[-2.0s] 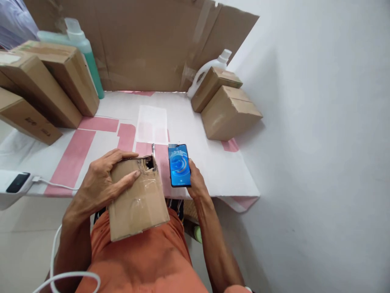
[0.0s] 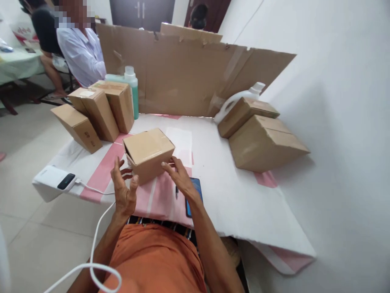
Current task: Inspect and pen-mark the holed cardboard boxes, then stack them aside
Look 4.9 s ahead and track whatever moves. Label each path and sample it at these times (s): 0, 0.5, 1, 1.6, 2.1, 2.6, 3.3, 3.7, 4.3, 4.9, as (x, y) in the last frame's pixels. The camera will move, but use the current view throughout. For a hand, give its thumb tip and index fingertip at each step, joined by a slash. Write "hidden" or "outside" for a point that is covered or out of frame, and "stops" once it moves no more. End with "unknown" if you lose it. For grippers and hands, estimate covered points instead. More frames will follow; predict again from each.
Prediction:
taped cardboard box with torn corner hole: (149, 154) (271, 162) (316, 187) (273, 171) stops
small flat cardboard box with circled hole and printed text: (77, 128) (77, 128) (77, 128) (77, 128) (77, 128) (81, 130) (161, 153) (156, 152) (152, 164) (149, 164)
left hand: (134, 174)/(120, 157) (230, 189)/(215, 159) (270, 197)/(259, 179) (169, 140)/(158, 130) (55, 126)/(47, 135) (86, 129)/(81, 135) (165, 171)/(157, 157) (159, 173)/(146, 161) (127, 160)/(125, 152) (128, 150)/(135, 149)
right hand: (159, 162)/(161, 158) (247, 179)/(246, 173) unknown

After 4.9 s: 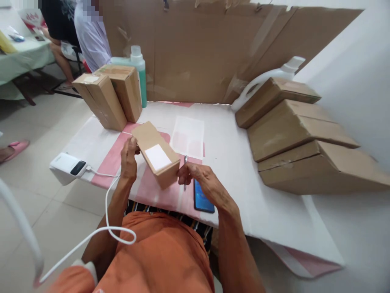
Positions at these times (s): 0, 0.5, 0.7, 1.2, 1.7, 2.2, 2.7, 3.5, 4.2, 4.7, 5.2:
small flat cardboard box with circled hole and printed text: (157, 154) (163, 169) (167, 173) (159, 179) (160, 177) (171, 179) (174, 180) (177, 184) (179, 187) (184, 188) (181, 186)
clear pen with black grip: (185, 173) hidden hidden hidden (189, 168) (199, 174) (212, 160) (198, 155) (184, 166) (199, 160) (209, 146)
right hand: (187, 164)/(180, 180) (163, 169)/(188, 144) (168, 157)/(192, 142) (181, 167)/(185, 158) (186, 186)/(187, 183) (200, 176)/(200, 175) (207, 171)/(208, 175) (196, 155)/(194, 159) (169, 163)/(168, 164) (181, 158)/(183, 162) (200, 154)/(203, 159)

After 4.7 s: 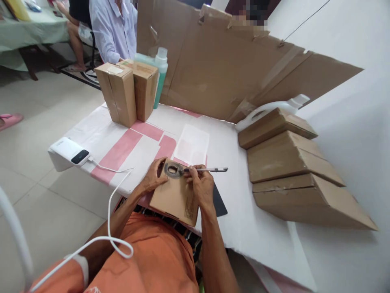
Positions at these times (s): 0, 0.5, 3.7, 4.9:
black smartphone: (219, 201) (219, 201) (182, 176) (216, 202)
clear pen with black grip: (206, 170) (217, 158) hidden hidden
left hand: (168, 179)/(166, 158) (166, 177)/(164, 157) (170, 175)/(170, 158) (161, 190)/(163, 173)
right hand: (189, 165)/(189, 170) (206, 165)/(208, 170) (190, 167)/(173, 166) (200, 223)/(200, 198)

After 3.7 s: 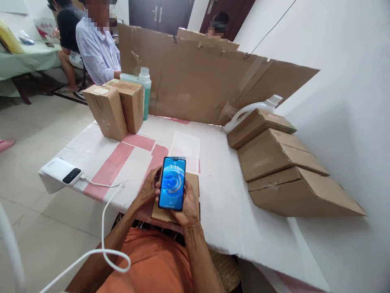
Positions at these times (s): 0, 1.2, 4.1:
black smartphone: (172, 184) (222, 211) (222, 211)
small flat cardboard box with circled hole and printed text: (177, 203) (177, 199) (318, 223)
long cardboard box with white label and circled hole: (107, 112) (107, 112) (166, 133)
left hand: (164, 185)/(163, 168) (156, 201)/(156, 184) (145, 140)/(145, 137)
right hand: (180, 175)/(164, 175) (199, 232)/(196, 205) (166, 153)/(171, 141)

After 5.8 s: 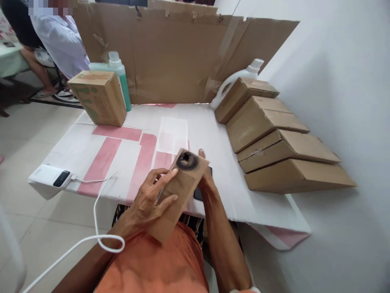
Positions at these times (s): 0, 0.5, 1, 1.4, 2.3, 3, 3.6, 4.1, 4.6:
long cardboard box with white label and circled hole: (175, 195) (165, 205) (162, 209) (159, 208) (161, 209) (158, 205) (161, 206) stops
clear pen with black grip: (180, 163) (180, 163) (180, 163) (180, 163) hidden (221, 167) (200, 174) (198, 172) (212, 161)
left hand: (172, 194)/(176, 168) (167, 173)/(165, 157) (159, 165)/(161, 158) (152, 167)/(155, 158) (156, 169)/(156, 160) (154, 169)/(155, 161) (169, 181)/(162, 159) stops

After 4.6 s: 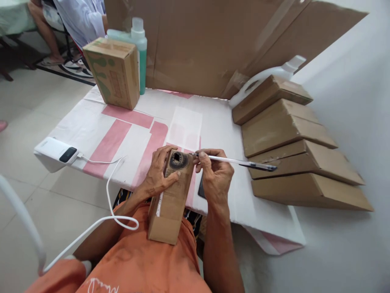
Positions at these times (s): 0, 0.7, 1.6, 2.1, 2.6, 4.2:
black smartphone: (202, 189) (202, 189) (236, 175) (177, 174) (195, 176) (222, 187)
long cardboard box with white label and circled hole: (171, 197) (171, 196) (171, 196) (168, 199) (166, 202) (191, 173)
clear pen with black grip: (235, 161) (189, 161) stops
right hand: (202, 151)/(203, 154) (189, 171)/(194, 170) (220, 184)/(212, 173) (192, 164)/(163, 168) (214, 169)/(182, 171) unknown

